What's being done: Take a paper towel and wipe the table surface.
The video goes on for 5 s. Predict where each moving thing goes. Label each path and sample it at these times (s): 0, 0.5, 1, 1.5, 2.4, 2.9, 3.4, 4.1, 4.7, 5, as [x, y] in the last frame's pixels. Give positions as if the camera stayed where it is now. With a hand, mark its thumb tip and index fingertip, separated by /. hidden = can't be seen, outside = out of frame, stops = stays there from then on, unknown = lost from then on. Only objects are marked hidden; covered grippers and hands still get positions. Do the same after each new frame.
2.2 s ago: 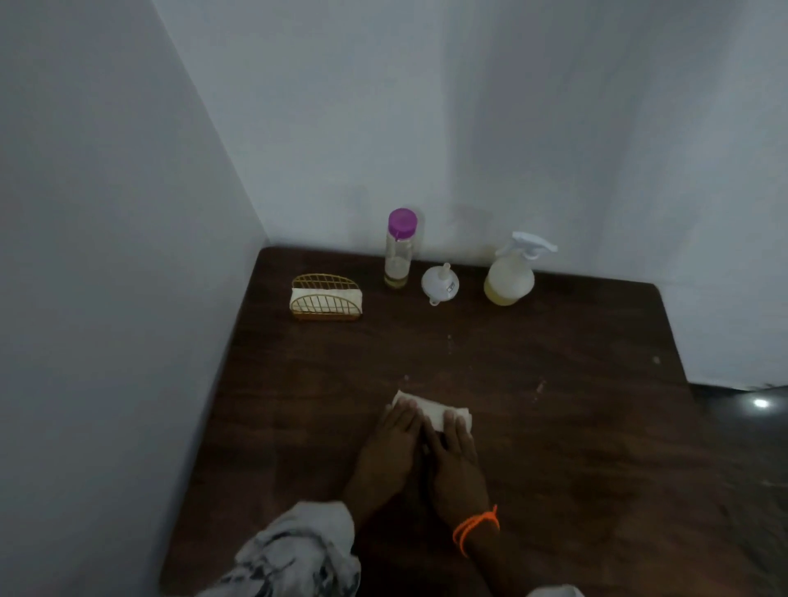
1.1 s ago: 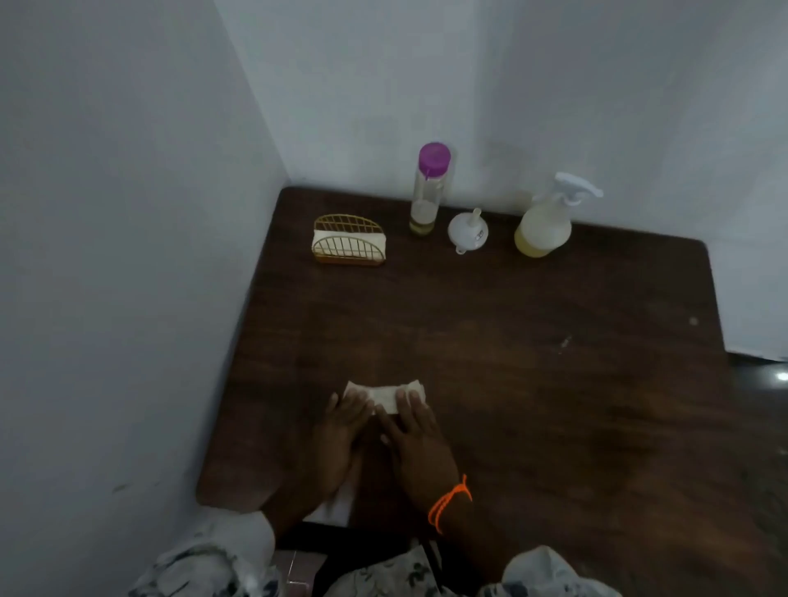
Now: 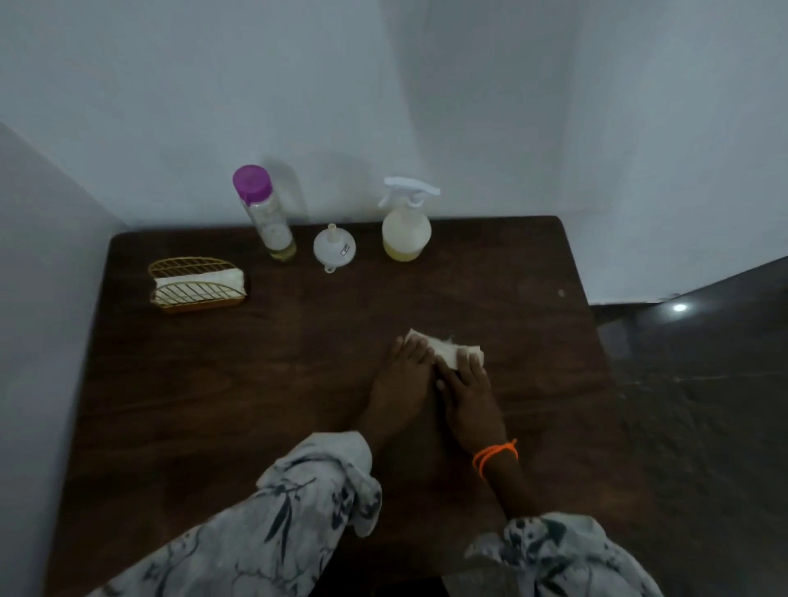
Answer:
white paper towel: [445, 352] [356, 299] [349, 424] [471, 461] [400, 309] [448, 458] [508, 337] [379, 279] [235, 357] [189, 438]
left hand: [425, 371]/[429, 341] [341, 323]/[339, 294] [326, 479]/[332, 448] [450, 527]/[446, 484] [379, 339]/[377, 310] [429, 518]/[429, 486] [486, 353]/[488, 325] [365, 304]/[357, 273] [212, 396]/[208, 356] [164, 496]/[161, 450]
right hand: [441, 385]/[441, 356] [357, 327]/[354, 302] [352, 472]/[346, 433] [476, 502]/[462, 477] [399, 343]/[395, 315] [452, 504]/[446, 469] [505, 367]/[503, 340] [380, 307]/[376, 283] [242, 391]/[233, 363] [213, 472]/[197, 443]

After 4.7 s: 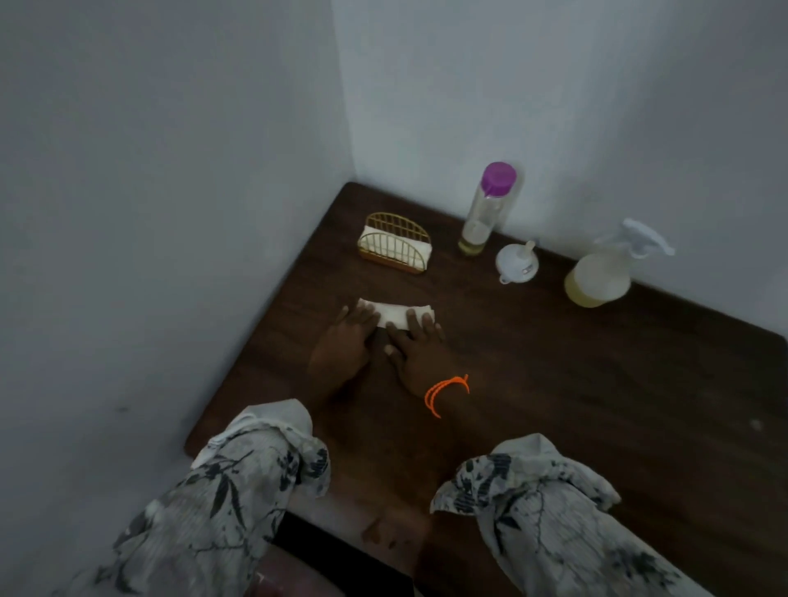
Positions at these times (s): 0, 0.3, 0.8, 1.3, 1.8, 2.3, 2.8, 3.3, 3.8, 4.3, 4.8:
white paper towel: [395, 316] [337, 361] [396, 482] [550, 571] [535, 535] [637, 565] [550, 478] [517, 511] [504, 523] [599, 437] [778, 463]
left hand: [364, 339]/[375, 305] [304, 395]/[315, 359] [359, 550]/[370, 513] outside/[503, 569] [493, 579]/[502, 528] [601, 573]/[609, 535] [517, 486]/[524, 461] [491, 522]/[499, 498] [508, 507]/[519, 508] [588, 429]/[584, 418] [769, 447]/[760, 441]
right hand: [389, 347]/[390, 320] [342, 398]/[337, 369] [411, 535]/[398, 497] outside/[546, 584] outside/[527, 551] outside/[625, 568] [555, 517]/[553, 476] [546, 540]/[540, 509] [506, 532]/[500, 504] [610, 446]/[604, 429] [783, 472]/[787, 457]

